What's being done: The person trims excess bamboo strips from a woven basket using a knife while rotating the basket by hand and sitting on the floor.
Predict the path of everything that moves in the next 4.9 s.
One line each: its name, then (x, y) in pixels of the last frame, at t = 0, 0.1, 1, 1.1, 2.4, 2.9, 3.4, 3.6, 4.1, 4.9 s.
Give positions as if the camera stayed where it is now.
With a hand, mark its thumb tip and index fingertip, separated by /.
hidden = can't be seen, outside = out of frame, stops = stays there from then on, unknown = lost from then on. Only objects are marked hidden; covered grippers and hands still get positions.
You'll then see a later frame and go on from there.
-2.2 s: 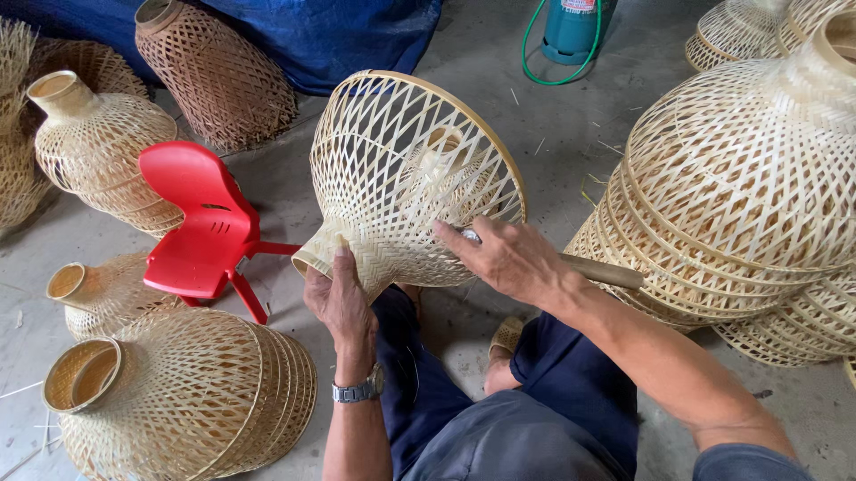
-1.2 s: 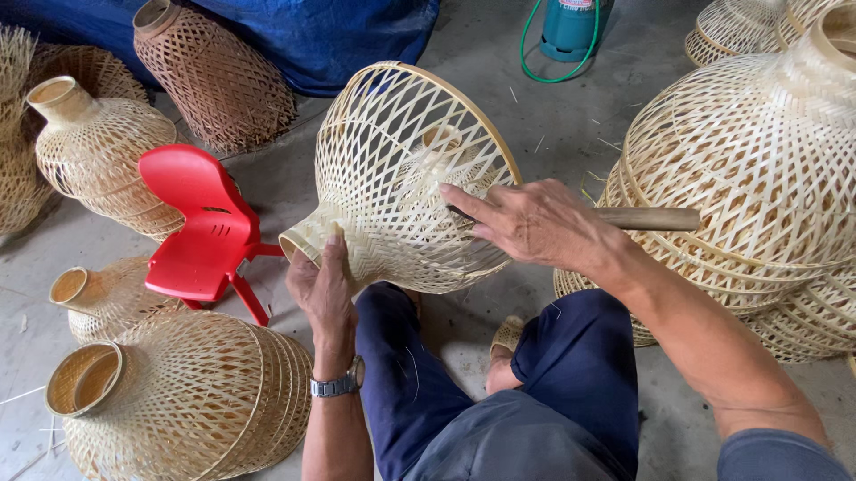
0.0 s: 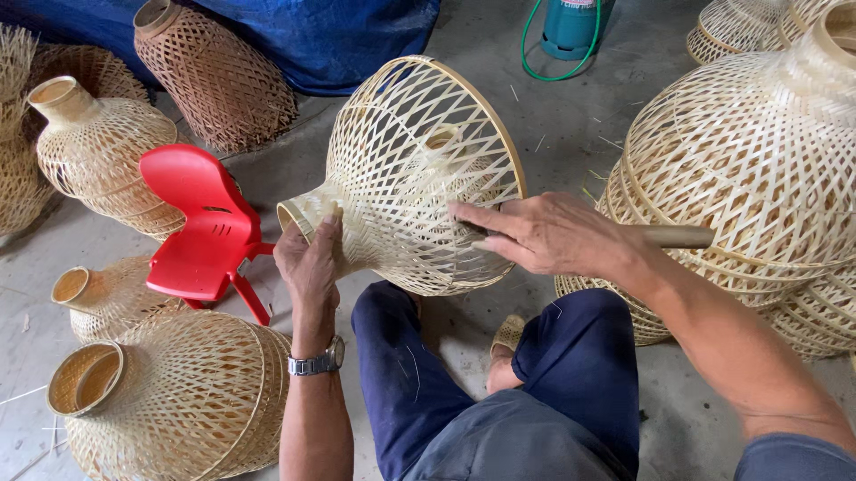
woven bamboo basket: (415, 182) (416, 180) (417, 178) (418, 179) (402, 168) (389, 162) (402, 174) (407, 180) (408, 185) (408, 190)
knife with wooden handle: (595, 232) (595, 229) (538, 258) (541, 259) (562, 244) (558, 243) (567, 250) (570, 250) (583, 256) (614, 243)
left hand: (327, 218)/(327, 207) (328, 216)/(328, 205) (330, 226)/(328, 214) (332, 228)/(329, 215) (314, 242)/(313, 224) (315, 250)/(311, 232) (321, 253)/(318, 236) (324, 254)/(319, 235) stops
right hand: (487, 250)/(451, 202) (485, 242)/(459, 182) (468, 240)/(456, 183) (462, 245)/(447, 201) (500, 216)/(508, 153) (495, 219)/(504, 158) (495, 218)/(497, 167) (499, 218)/(499, 168) (498, 217)/(494, 169) (516, 216)/(498, 176)

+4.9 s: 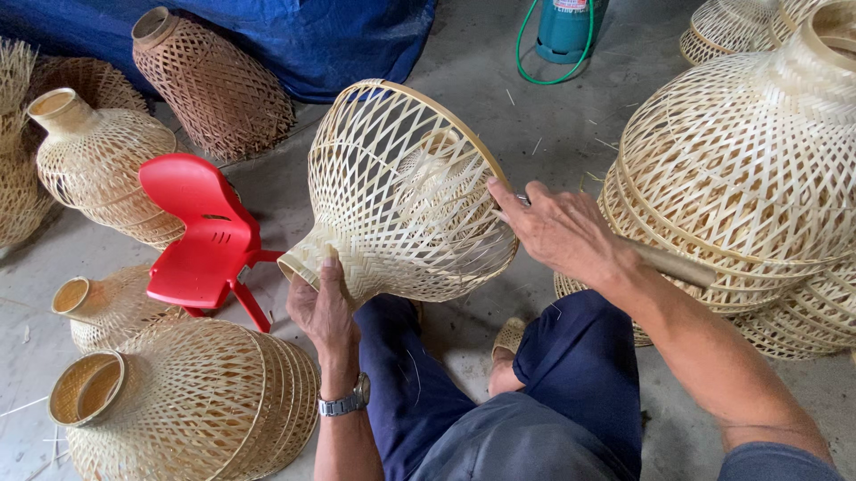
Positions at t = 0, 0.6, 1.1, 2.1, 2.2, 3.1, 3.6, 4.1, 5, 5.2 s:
woven bamboo basket: (404, 195) (396, 196) (408, 199) (427, 202) (428, 201) (432, 202) (454, 221) (443, 260) (444, 273) (444, 273)
knife with wooden handle: (609, 243) (595, 256) (554, 211) (547, 215) (549, 216) (570, 220) (559, 218) (528, 239) (531, 260) (531, 260)
left hand: (325, 260)/(323, 244) (325, 261)/(323, 246) (318, 266)/(316, 250) (326, 264)/(327, 246) (327, 263)/(329, 245) (332, 260)/(331, 243) (346, 256)/(351, 242) (340, 283)/(347, 274) (346, 295)/(346, 284) (344, 296)/(346, 284)
right hand: (511, 218)/(492, 179) (503, 222)/(495, 184) (513, 209)/(522, 171) (502, 205)/(510, 131) (502, 204)/(510, 134) (529, 190)/(523, 142) (582, 209)/(500, 201) (533, 252)/(474, 243) (537, 277)/(468, 258) (535, 276)/(469, 261)

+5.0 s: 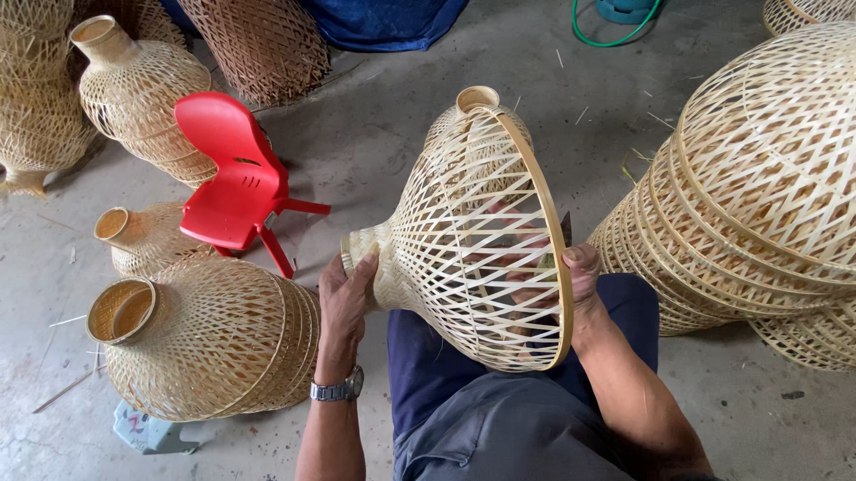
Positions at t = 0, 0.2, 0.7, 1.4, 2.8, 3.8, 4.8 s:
woven bamboo basket: (471, 243) (470, 243) (473, 243) (478, 218) (468, 197) (474, 178) (475, 200)
knife with wooden handle: (566, 238) (565, 238) (568, 237) (582, 219) (590, 243) (637, 222) (646, 228)
left hand: (369, 255)/(370, 245) (367, 256)/(371, 245) (370, 257)/(372, 245) (369, 240)/(372, 223) (364, 239)/(359, 217) (367, 175)/(365, 149) (377, 176)/(365, 166)
right hand: (570, 257)/(498, 229) (568, 255)/(498, 232) (573, 254)/(499, 227) (584, 232)/(507, 197) (591, 251)/(544, 223) (546, 277)/(527, 206) (538, 281)/(530, 231)

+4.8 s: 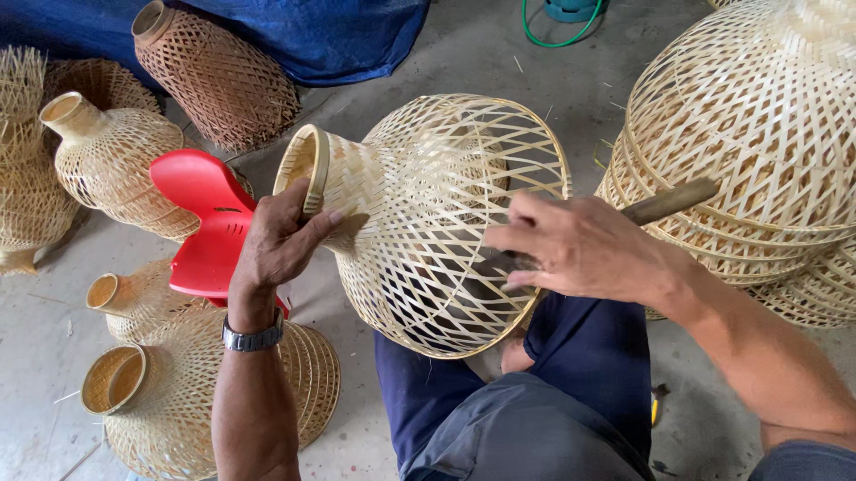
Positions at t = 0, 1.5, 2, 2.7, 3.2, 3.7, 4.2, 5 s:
woven bamboo basket: (439, 220) (430, 213) (431, 225) (431, 228) (429, 229) (416, 229) (399, 221) (405, 210)
knife with wooden handle: (599, 224) (576, 223) (563, 236) (564, 236) (552, 232) (544, 236) (588, 280) (607, 265)
left hand: (340, 213)/(328, 205) (365, 129)/(348, 132) (371, 139)/(353, 145) (350, 136)/(342, 136) (373, 138)/(345, 155) (371, 147)/(347, 160) (342, 133)/(322, 151) (322, 144)/(308, 151)
right hand: (508, 290)/(492, 243) (503, 299)/(480, 233) (494, 303)/(470, 246) (497, 264)/(479, 233) (491, 273)/(475, 252) (491, 268)/(477, 261) (472, 286)/(460, 220) (561, 170)/(568, 134)

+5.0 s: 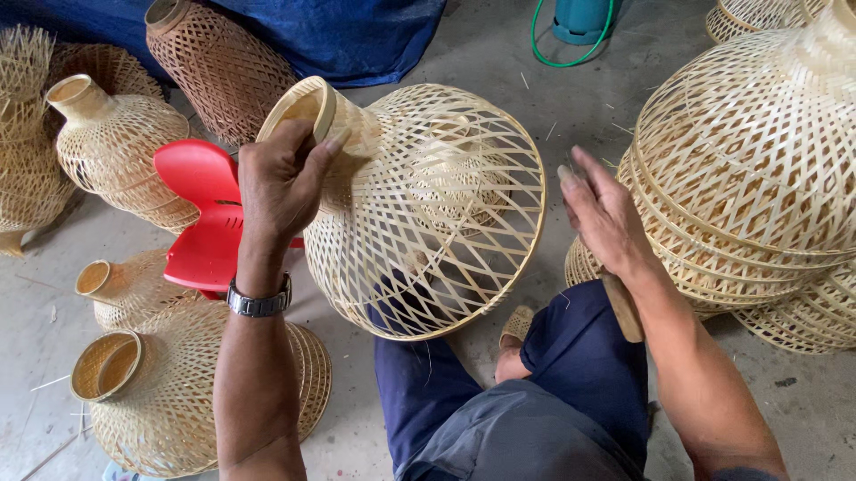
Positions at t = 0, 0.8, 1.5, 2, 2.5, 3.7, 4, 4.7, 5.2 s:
woven bamboo basket: (415, 207) (438, 173) (423, 199) (422, 206) (426, 206) (439, 205) (439, 210) (427, 224) (430, 226)
knife with wooden handle: (609, 274) (577, 268) (556, 253) (544, 254) (587, 218) (565, 250) (554, 255) (581, 260) (566, 249)
left hand: (339, 135)/(324, 142) (334, 126)/(330, 129) (380, 120)/(362, 120) (379, 124)/(360, 122) (358, 135)/(345, 130) (398, 119)/(385, 124) (398, 125)/(388, 125) (377, 141)/(369, 137) (379, 143)/(372, 135)
right hand: (569, 178)/(577, 143) (527, 268)/(533, 246) (474, 291)/(458, 237) (467, 287)/(463, 243) (525, 215)/(547, 181) (477, 295)/(475, 232) (471, 297)/(471, 243) (496, 285)/(504, 217) (488, 308)/(485, 226)

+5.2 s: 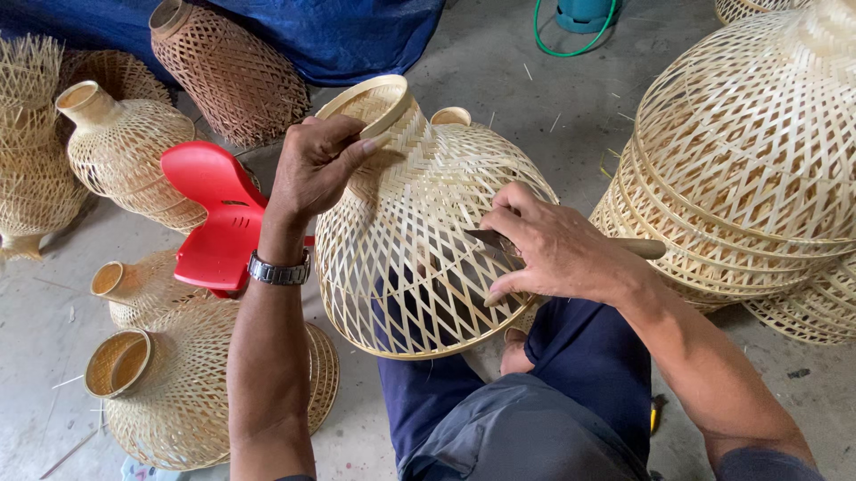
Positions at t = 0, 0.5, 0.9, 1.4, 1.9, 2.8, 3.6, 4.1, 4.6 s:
knife with wooden handle: (567, 244) (545, 251) (553, 274) (551, 270) (545, 278) (527, 265) (531, 261) (529, 255) (530, 282)
left hand: (377, 143)/(370, 135) (373, 142)/(366, 138) (345, 152)/(341, 147) (351, 140)/(340, 141) (345, 132)/(339, 144) (347, 137)/(338, 143) (346, 142)/(338, 153) (346, 139)/(338, 153) (341, 136)/(333, 148)
right hand: (490, 305)/(485, 223) (494, 264)/(499, 229) (503, 266)/(514, 234) (502, 265)/(504, 226) (478, 272)/(482, 243) (477, 267)/(495, 229) (477, 268)/(502, 220) (477, 265)/(500, 218) (466, 283)/(473, 245)

